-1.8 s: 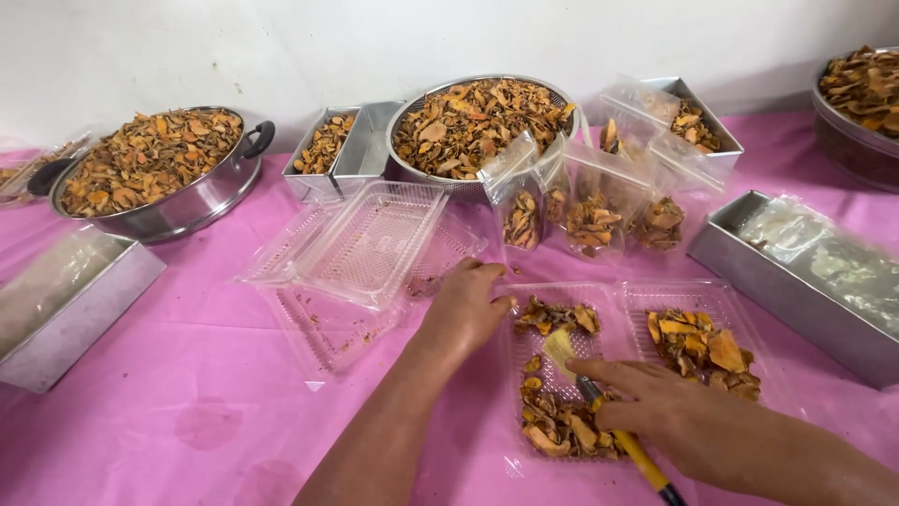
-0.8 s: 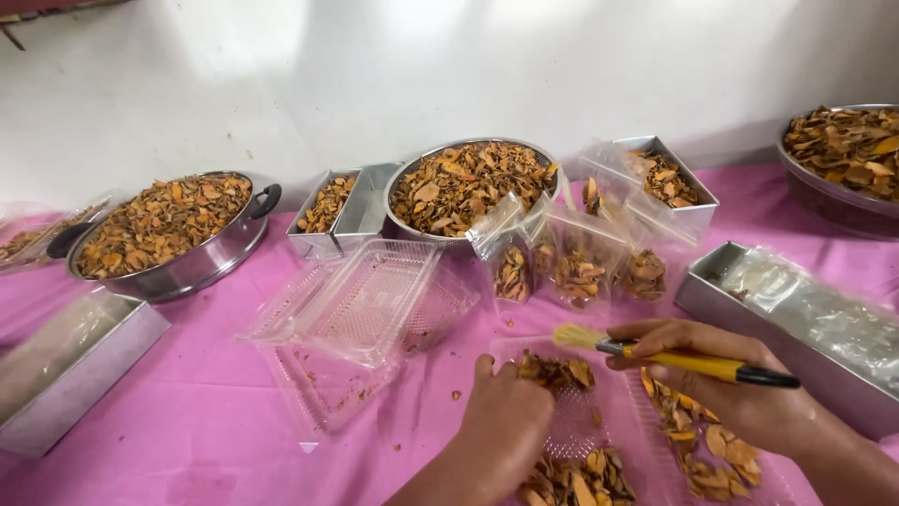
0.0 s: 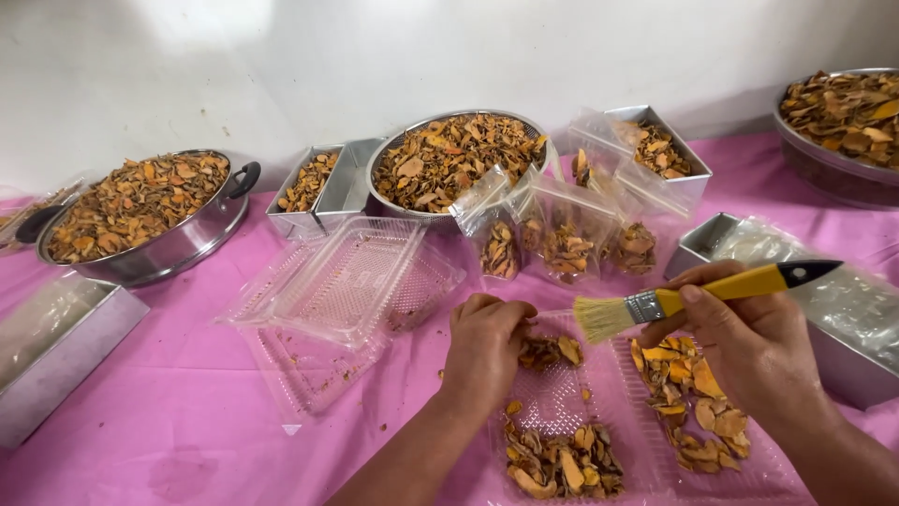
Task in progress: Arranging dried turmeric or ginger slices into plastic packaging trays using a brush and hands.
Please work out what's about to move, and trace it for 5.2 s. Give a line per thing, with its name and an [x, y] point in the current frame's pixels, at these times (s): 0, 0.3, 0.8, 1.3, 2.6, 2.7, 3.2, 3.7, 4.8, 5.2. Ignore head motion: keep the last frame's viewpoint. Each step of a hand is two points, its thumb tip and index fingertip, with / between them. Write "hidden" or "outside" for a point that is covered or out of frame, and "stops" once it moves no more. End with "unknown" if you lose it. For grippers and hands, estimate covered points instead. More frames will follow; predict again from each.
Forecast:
yellow-handled brush: [695, 294] [689, 301] [692, 303] [678, 322] [689, 321] [693, 321] [674, 338] [703, 312] [699, 295] [711, 287]
dried turmeric slice: hidden hidden hidden hidden hidden [568, 384] [546, 347] [545, 325] [550, 321] hidden
left hand: [531, 330]/[536, 318] [522, 364]/[534, 357] [515, 400]/[525, 412] [532, 337]/[537, 331] [569, 416]/[573, 434] [559, 386]/[575, 391] [545, 354]/[547, 333] [537, 332]/[537, 311] [546, 317]/[556, 324] [542, 358]/[551, 370]
right hand: [687, 298]/[676, 287] [671, 305]/[667, 298] [672, 308]/[664, 300] [654, 326]/[645, 315] [662, 324]/[656, 312] [664, 322]/[657, 313] [656, 339]/[643, 333] [675, 321]/[661, 311] [679, 291]/[672, 297] [688, 281]/[681, 288]

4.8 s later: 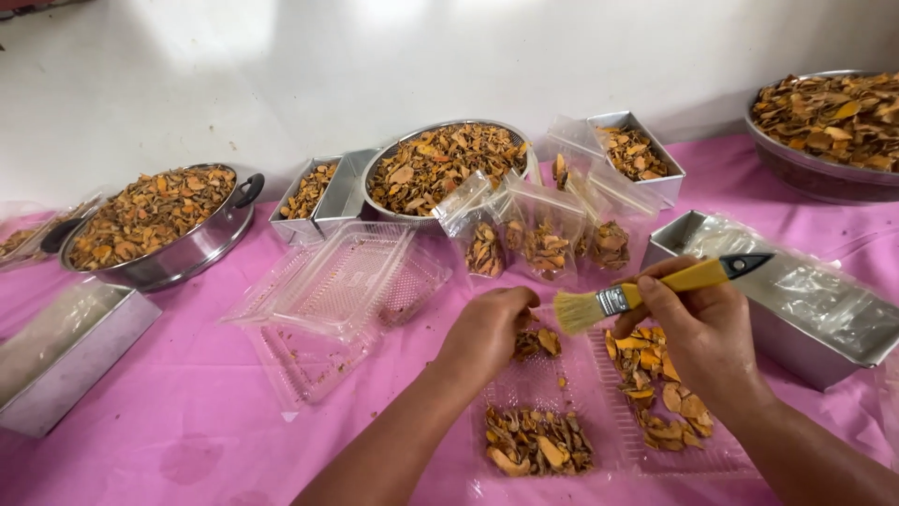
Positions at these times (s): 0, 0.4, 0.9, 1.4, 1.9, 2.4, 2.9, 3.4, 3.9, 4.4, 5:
yellow-handled brush: [660, 285] [672, 277] [667, 280] [667, 287] [638, 330] [669, 280] [668, 279] [667, 281] [668, 281] [666, 284] [628, 339]
dried turmeric slice: hidden hidden hidden [551, 432] [527, 360] [514, 334] hidden hidden hidden hidden hidden
left hand: [527, 312]/[536, 318] [525, 351]/[533, 361] [529, 442]/[537, 457] [540, 431]/[541, 435] [526, 376]/[523, 320] [514, 336]/[513, 306] [513, 374]/[529, 365] [508, 333]/[518, 320] [530, 437]/[543, 435] [555, 455]/[537, 456] [528, 376]/[528, 359]
right hand: [641, 282]/[636, 288] [649, 273]/[644, 280] [643, 276]/[642, 283] [644, 283]/[641, 287] [624, 327]/[612, 322] [662, 274]/[661, 280] [653, 272]/[653, 278] [651, 274]/[650, 280] [649, 274]/[647, 278] [648, 277]/[647, 284] [614, 338]/[603, 336]

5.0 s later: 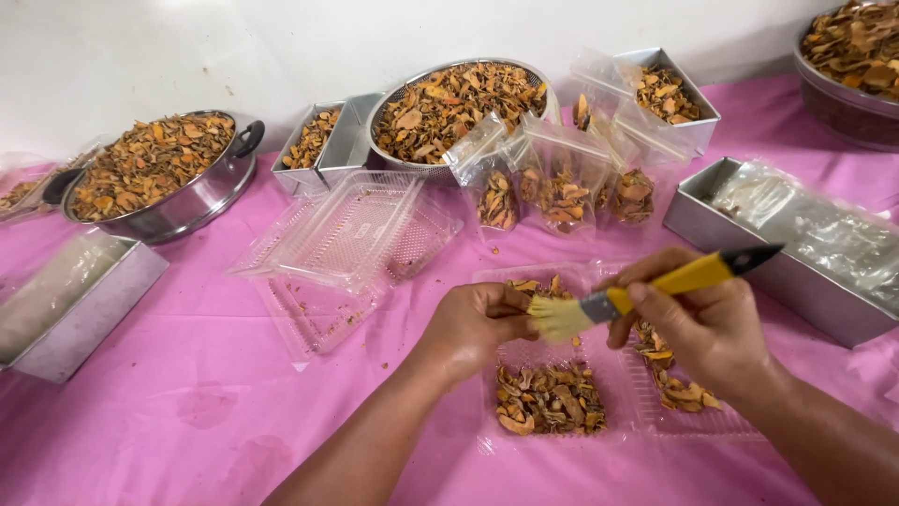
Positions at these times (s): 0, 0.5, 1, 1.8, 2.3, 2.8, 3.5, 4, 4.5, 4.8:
yellow-handled brush: [650, 290] [662, 284] [680, 246] [680, 252] [662, 305] [638, 286] [640, 278] [688, 234] [685, 238] [684, 240]
dried turmeric slice: [539, 322] [543, 319] [519, 281] hidden hidden hidden hidden hidden hidden hidden
dried turmeric slice: hidden hidden hidden hidden [531, 333] [529, 328] [532, 310] [540, 281] hidden hidden
left hand: [540, 327]/[540, 311] [535, 327]/[535, 309] [506, 283]/[530, 268] [528, 376]/[534, 395] [530, 336]/[539, 315] [530, 337]/[536, 315] [527, 314]/[529, 293] [531, 284]/[543, 283] [488, 385]/[507, 399] [492, 389]/[510, 395]
right hand: [635, 289]/[622, 286] [642, 285]/[631, 279] [655, 243]/[650, 248] [653, 247]/[649, 253] [639, 309]/[621, 295] [631, 283]/[619, 287] [630, 271]/[623, 276] [670, 225]/[664, 236] [664, 233]/[660, 240] [664, 235]/[660, 241]

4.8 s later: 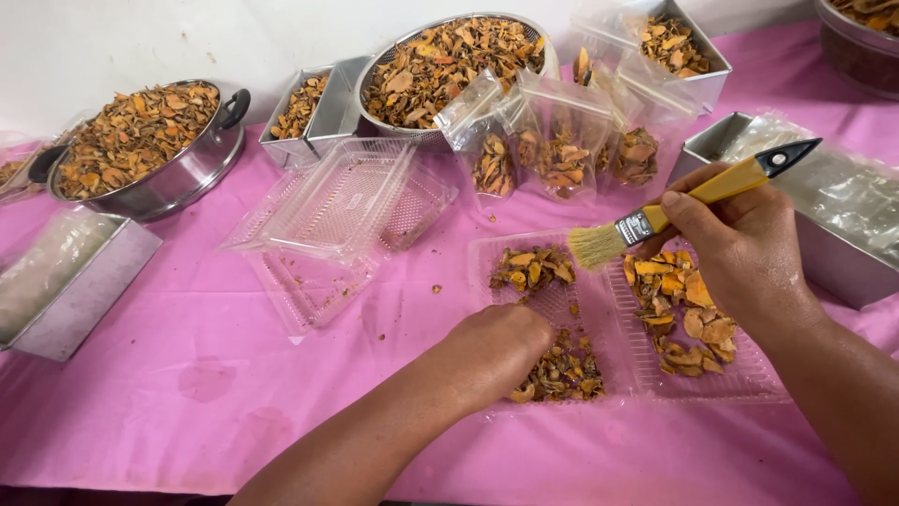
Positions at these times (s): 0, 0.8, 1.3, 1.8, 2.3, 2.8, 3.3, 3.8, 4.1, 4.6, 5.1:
yellow-handled brush: [688, 201] [697, 212] [719, 215] [708, 227] [681, 219] [700, 206] [634, 232] [607, 241] [617, 241] [620, 247] [629, 240]
dried turmeric slice: hidden [542, 358] [534, 280] [536, 272] [540, 280] [519, 251] hidden hidden hidden hidden hidden
left hand: [489, 359]/[507, 365] [540, 360]/[541, 348] [528, 287]/[524, 274] [525, 280]/[517, 266] [536, 293]/[534, 272] [492, 246]/[517, 259] [513, 266]/[524, 265] [464, 265]/[467, 232] [360, 266]/[372, 212] [379, 303]/[359, 243] [234, 250]/[220, 280]
right hand: [667, 196]/[663, 202] [670, 207]/[664, 211] [671, 225]/[656, 224] [665, 234]/[652, 227] [663, 218]/[657, 217] [657, 201]/[649, 216] [619, 239]/[616, 236] [623, 244]/[615, 246] [621, 248]/[615, 247] [617, 252]/[611, 264] [614, 249]/[609, 257]

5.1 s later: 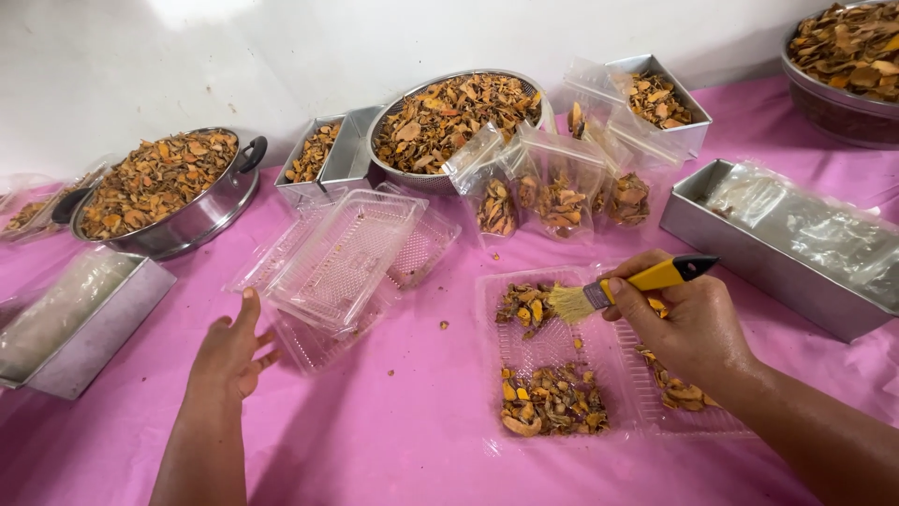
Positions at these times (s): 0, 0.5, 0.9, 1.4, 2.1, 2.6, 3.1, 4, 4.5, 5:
yellow-handled brush: [632, 284] [553, 345] [472, 365] [472, 365] [472, 365] [472, 365] [472, 365] [472, 365] [472, 365] [501, 361]
empty clear plastic clamshell tray: [334, 259] [331, 250] [326, 258] [302, 247] [339, 294] [335, 331] [194, 450] outside hidden hidden
clear plastic clamshell tray with crumbs: [360, 285] [369, 279] [368, 283] [370, 293] [348, 305] [337, 337] [194, 454] outside hidden hidden
left hand: [251, 289]/[234, 318] [291, 331]/[284, 322] [293, 337]/[282, 322] [300, 337]/[284, 325] [247, 332]/[270, 342] [241, 381]/[242, 383] outside outside outside/[7, 419] outside/[319, 481]
right hand: [616, 287]/[612, 295] [589, 352]/[556, 336] [528, 338]/[505, 332] [353, 280]/[353, 277] [454, 286]/[434, 284] [474, 283]/[450, 283] [535, 308]/[511, 288] [586, 317]/[561, 301] [580, 323]/[554, 309] [584, 366]/[536, 381]

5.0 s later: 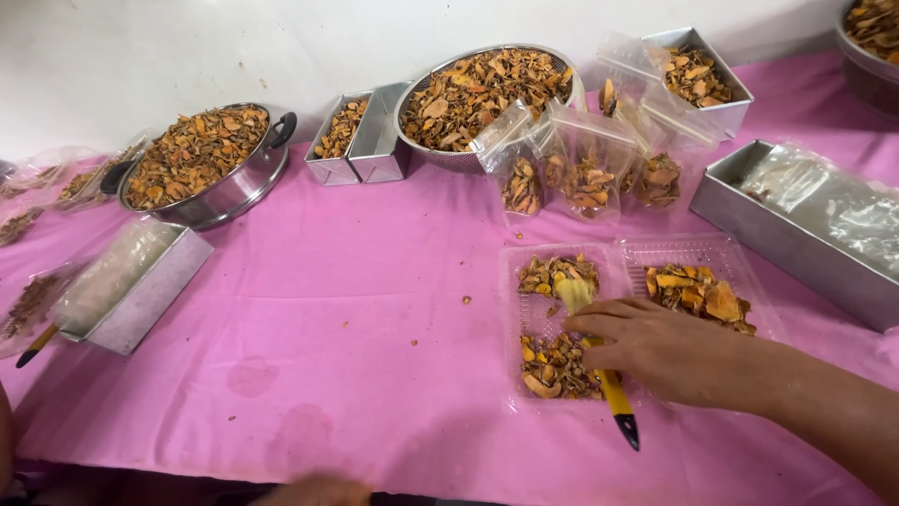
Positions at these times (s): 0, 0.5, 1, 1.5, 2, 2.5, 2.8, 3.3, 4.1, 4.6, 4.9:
yellow-handled brush: [601, 358] [681, 278] [686, 239] [627, 245] [619, 248] [662, 222] [564, 208] [550, 224] [551, 226] [571, 241] [572, 258]
dried turmeric slice: hidden hidden [561, 336] [561, 300] [560, 306] [573, 269] hidden hidden hidden hidden hidden
left hand: [350, 485]/[368, 456] [548, 383]/[546, 401] [573, 330]/[580, 310] [560, 288]/[559, 272] [558, 286]/[555, 269] [551, 294]/[580, 249] [517, 270]/[551, 248] [567, 345]/[567, 350] [580, 353]/[566, 346] [568, 313]/[572, 329] [554, 274]/[563, 285]
right hand: [641, 359]/[590, 372] [632, 313]/[617, 296] [668, 267]/[668, 251] [639, 276]/[637, 267] [647, 294]/[644, 289] [630, 292]/[630, 278] [641, 289]/[629, 269] [640, 285]/[634, 274] [643, 286]/[640, 276] [663, 286]/[663, 272] [656, 307]/[648, 294]

